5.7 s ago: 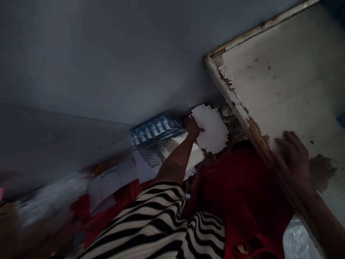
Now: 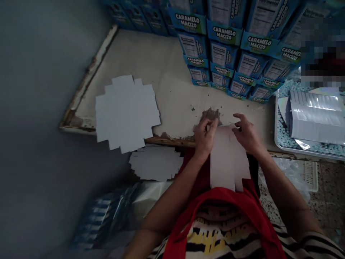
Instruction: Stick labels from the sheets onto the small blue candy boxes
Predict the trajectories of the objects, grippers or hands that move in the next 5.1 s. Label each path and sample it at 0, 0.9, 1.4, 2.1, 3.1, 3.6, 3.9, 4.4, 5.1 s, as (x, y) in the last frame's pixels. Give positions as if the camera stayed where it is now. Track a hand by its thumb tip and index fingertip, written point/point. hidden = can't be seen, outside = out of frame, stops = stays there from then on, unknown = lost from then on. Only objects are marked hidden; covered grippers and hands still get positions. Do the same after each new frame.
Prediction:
white and blue cardboard tray blank: (229, 158) (227, 164) (223, 156) (217, 145) (227, 159) (226, 162) (223, 162) (219, 137) (211, 121)
left hand: (216, 120)/(214, 128) (215, 129)/(213, 116) (159, 158)/(148, 156) (197, 131)/(198, 120) (212, 129)/(207, 125) (215, 136)/(215, 127) (210, 134)/(206, 127) (201, 157)/(202, 147) (210, 123)/(207, 133)
right hand: (234, 129)/(233, 115) (211, 126)/(208, 124) unknown

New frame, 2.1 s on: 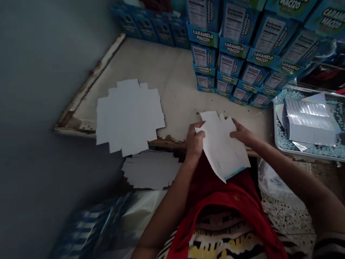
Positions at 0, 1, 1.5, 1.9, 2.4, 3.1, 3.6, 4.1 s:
white and blue cardboard tray blank: (222, 146) (233, 159) (231, 163) (229, 162) (225, 137) (216, 124) (214, 125) (215, 127)
left hand: (203, 133)/(204, 122) (219, 130)/(214, 127) (219, 138)/(219, 129) (216, 136)/(212, 129) (209, 157)/(209, 148) (215, 126)/(211, 135) (212, 139)/(210, 137) (206, 138)/(210, 139)
right hand: (233, 133)/(223, 118) (235, 140)/(233, 131) (227, 135)/(228, 134) unknown

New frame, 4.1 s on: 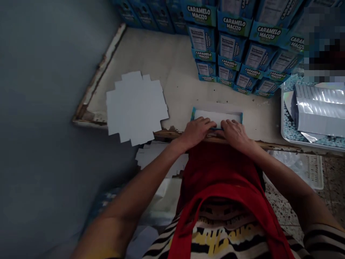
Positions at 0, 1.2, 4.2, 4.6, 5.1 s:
white and blue cardboard tray blank: (217, 118) (223, 118) (162, 54) stops
white and blue cardboard tray blank: (137, 108) (137, 108) (230, 145) (231, 148) (230, 151)
left hand: (209, 129)/(212, 130) (221, 121)/(217, 124) (221, 114)/(217, 115) (220, 113)/(220, 117) (218, 121)/(218, 108)
right hand: (219, 131)/(222, 127) (231, 128)/(226, 122) (233, 116)/(230, 119) (235, 112)/(231, 117) (223, 119)/(219, 117)

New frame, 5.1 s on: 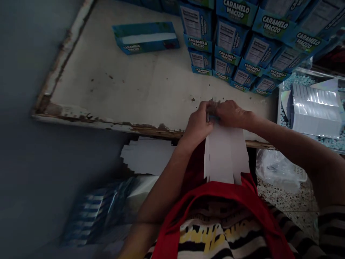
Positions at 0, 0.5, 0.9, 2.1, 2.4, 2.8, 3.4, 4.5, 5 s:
white and blue cardboard tray blank: (225, 151) (211, 120) (208, 123) (219, 132) (220, 135) (222, 146) (225, 150) (221, 156) (224, 158)
left hand: (214, 121)/(215, 106) (150, 145)/(142, 143) (191, 129)/(179, 125) (201, 121)/(207, 110) (207, 122)/(214, 109) (208, 132)/(210, 119) (215, 138)/(220, 125) (216, 128)/(216, 126) (210, 130)/(208, 117)
right hand: (219, 118)/(215, 116) (241, 128)/(254, 135) (211, 108)/(206, 101) (237, 129)/(233, 121) (233, 128)/(231, 105) (233, 139)/(226, 115) (241, 145)/(233, 125) (230, 124)/(228, 123) unknown

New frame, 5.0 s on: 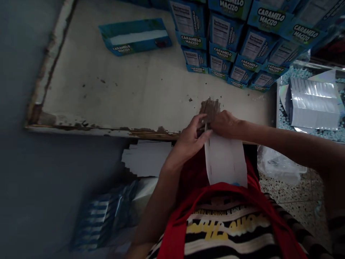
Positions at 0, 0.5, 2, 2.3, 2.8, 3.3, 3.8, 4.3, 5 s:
white and blue cardboard tray blank: (225, 157) (208, 127) (215, 126) (206, 116) (208, 116) (209, 117) (206, 121) (99, 47) (120, 75)
left hand: (209, 130)/(207, 116) (201, 131)/(199, 136) (193, 118)/(199, 124) (207, 102)/(213, 105) (209, 118)/(205, 120) (208, 129)/(203, 127) (191, 140)/(196, 136) (131, 91)/(139, 77) (111, 78)/(117, 75)

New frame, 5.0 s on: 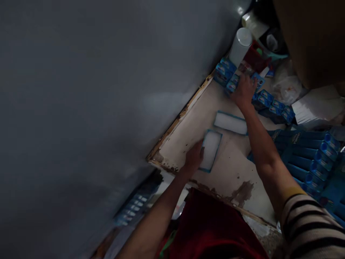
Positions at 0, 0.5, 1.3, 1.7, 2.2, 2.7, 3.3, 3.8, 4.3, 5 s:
white and blue cardboard tray blank: (210, 150) (205, 149) (204, 146) (204, 146) (205, 147) (204, 145) (204, 145) (204, 145) (206, 152) (203, 148)
pair of small blue candy boxes: (234, 83) (203, 135) (202, 127) stops
pair of small blue candy boxes: (224, 71) (224, 71) (220, 71) (218, 141) (204, 148) (204, 144) stops
pair of small blue candy boxes: (256, 85) (256, 85) (256, 85) (256, 85) (256, 85) (256, 85) (256, 85) (242, 105) (206, 167) (204, 156)
left hand: (204, 148)/(205, 141) (197, 145)/(197, 136) (192, 155)/(187, 147) (189, 157)/(188, 152) (203, 159)/(198, 148) (190, 141)/(188, 133) (191, 141)/(189, 134) (191, 142)/(188, 134) (187, 160)/(192, 156) (205, 170)/(198, 158)
right hand: (231, 90)/(239, 79) (206, 139)/(203, 128) (217, 75)/(227, 65) (214, 145)/(221, 125) (204, 154)/(202, 141) (266, 79)/(266, 77) (255, 93)/(256, 85) (241, 111)/(248, 99) (208, 177)/(206, 164) (203, 170)/(198, 161)

